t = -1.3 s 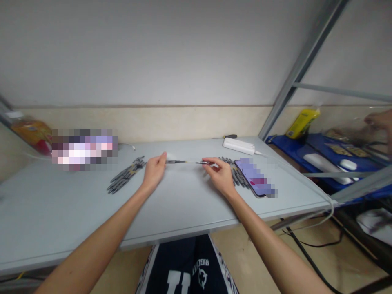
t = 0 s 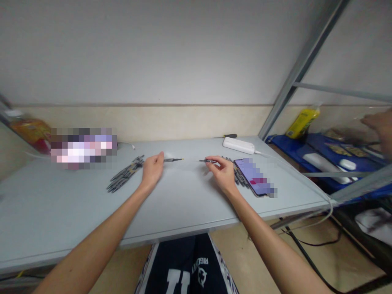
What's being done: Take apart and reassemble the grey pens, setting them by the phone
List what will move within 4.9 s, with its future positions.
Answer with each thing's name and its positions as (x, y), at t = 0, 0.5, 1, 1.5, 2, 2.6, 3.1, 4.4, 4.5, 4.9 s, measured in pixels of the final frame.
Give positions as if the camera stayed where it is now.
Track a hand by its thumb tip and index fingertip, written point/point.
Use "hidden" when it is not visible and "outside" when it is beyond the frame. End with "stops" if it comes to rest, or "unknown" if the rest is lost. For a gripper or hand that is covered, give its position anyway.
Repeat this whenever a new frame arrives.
grey click pen: (179, 160) (186, 164) (187, 162) (187, 162) (189, 163) (189, 163) (189, 163) (191, 165) stops
left hand: (163, 153)/(159, 165) (170, 155)/(164, 168) (173, 154)/(170, 164) (174, 155)/(172, 159) (176, 157)/(174, 158) (178, 159)/(174, 157) (178, 159)/(175, 158) (180, 161)/(176, 161) stops
right hand: (207, 163)/(205, 159) (201, 167)/(199, 162) (202, 165)/(199, 161) (202, 166)/(199, 162) (201, 167)/(199, 163) (200, 165)/(198, 166) (201, 164)/(199, 163) (200, 168)/(199, 168) (200, 167)/(200, 170) (200, 168)/(201, 173)

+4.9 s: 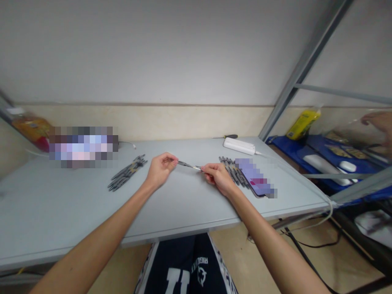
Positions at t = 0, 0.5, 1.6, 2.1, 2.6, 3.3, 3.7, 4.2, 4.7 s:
grey click pen: (191, 167) (192, 172) (192, 169) (192, 174) (193, 172) (208, 168) (212, 160) (210, 158) (214, 162)
left hand: (180, 161)/(177, 161) (188, 173)/(189, 176) (186, 171)/(183, 173) (186, 174)/(183, 180) (186, 171)/(182, 175) (194, 179)/(190, 170) (187, 171)/(184, 166) (187, 172)/(184, 169) (186, 173)/(184, 171)
right hand: (201, 167)/(202, 173) (198, 169)/(195, 172) (195, 169)/(196, 169) (194, 176)/(197, 179) (195, 172)/(197, 181) (221, 144)/(217, 152) (213, 131)/(218, 146) (213, 129)/(216, 146) (217, 136)/(220, 147)

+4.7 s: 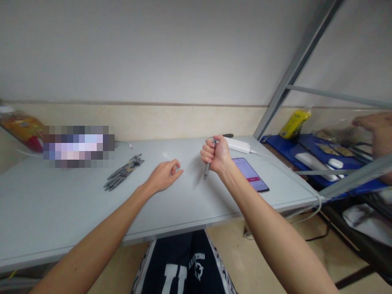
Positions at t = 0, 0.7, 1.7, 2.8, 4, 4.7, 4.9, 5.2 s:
grey click pen: (209, 160) (212, 158) (217, 171) hidden (218, 169) (218, 169) hidden hidden
grey click pen: hidden hidden hidden (138, 162) (158, 161) (186, 167) (189, 158) (188, 158)
left hand: (182, 171)/(180, 169) (180, 171)/(179, 172) (172, 166)/(173, 168) (162, 163)/(162, 159) (161, 162)/(163, 160) (186, 170)/(185, 167) (176, 163)/(177, 159) (174, 160)/(175, 158)
right hand: (212, 134)/(216, 145) (215, 133)/(217, 143) (210, 160)/(212, 160) (199, 165)/(199, 166) (195, 171)/(194, 173) (191, 169)/(192, 169) (201, 160)/(200, 161) (201, 160)/(201, 156)

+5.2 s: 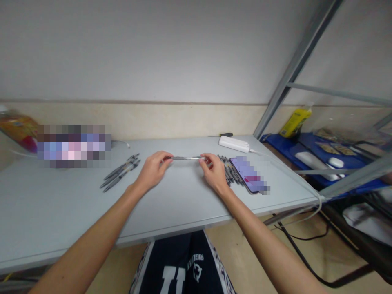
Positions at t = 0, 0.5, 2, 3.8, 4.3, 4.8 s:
grey click pen: (187, 158) (189, 163) (189, 176) (194, 166) stops
left hand: (172, 160)/(173, 158) (179, 164)/(181, 157) (177, 176)/(179, 178) (189, 165)/(190, 167) (190, 172)/(191, 173) (191, 172)/(190, 172)
right hand: (200, 160)/(200, 156) (192, 168)/(198, 170) (193, 173)/(197, 177) (195, 165)/(197, 167) (197, 168)/(198, 171) (197, 167)/(199, 168)

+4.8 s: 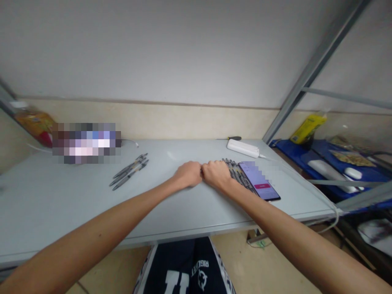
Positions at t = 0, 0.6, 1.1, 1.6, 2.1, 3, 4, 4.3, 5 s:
grey click pen: (202, 171) (203, 169) (205, 169) (206, 165) (198, 167) (199, 164) (198, 163) (199, 164) (203, 164)
left hand: (198, 174)/(197, 174) (198, 166)/(198, 168) (199, 169)/(199, 171) (205, 168)/(206, 164) (196, 165)/(195, 171) (189, 161)/(186, 161) (189, 160)/(183, 162) (189, 161)/(185, 164) (190, 163)/(185, 165)
right hand: (205, 170)/(206, 171) (202, 168)/(202, 171) (206, 169)/(208, 171) (209, 165)/(211, 164) (200, 167)/(202, 165) (208, 163)/(205, 166) (209, 164)/(210, 161) (211, 161)/(210, 170) (210, 164)/(213, 161)

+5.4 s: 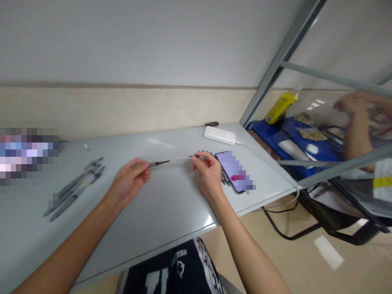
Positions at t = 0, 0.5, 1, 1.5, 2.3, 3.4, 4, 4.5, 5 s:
grey click pen: (166, 163) (167, 163) (168, 164) (173, 166) (172, 170) (168, 169) (168, 168) (165, 170) (163, 171)
left hand: (151, 163)/(146, 167) (152, 164)/(147, 167) (153, 165)/(147, 168) (157, 167)/(152, 171) (157, 173)/(153, 171) (154, 172)/(148, 170) (153, 171)/(148, 170) (150, 167)/(145, 170) (149, 167)/(143, 169)
right hand: (192, 157)/(195, 154) (197, 155)/(198, 153) (193, 157)/(195, 154) (182, 166)/(185, 162) (182, 163)/(181, 163) (182, 162)/(182, 173) (182, 162)/(178, 171) (179, 166)/(177, 178) (176, 170)/(176, 178)

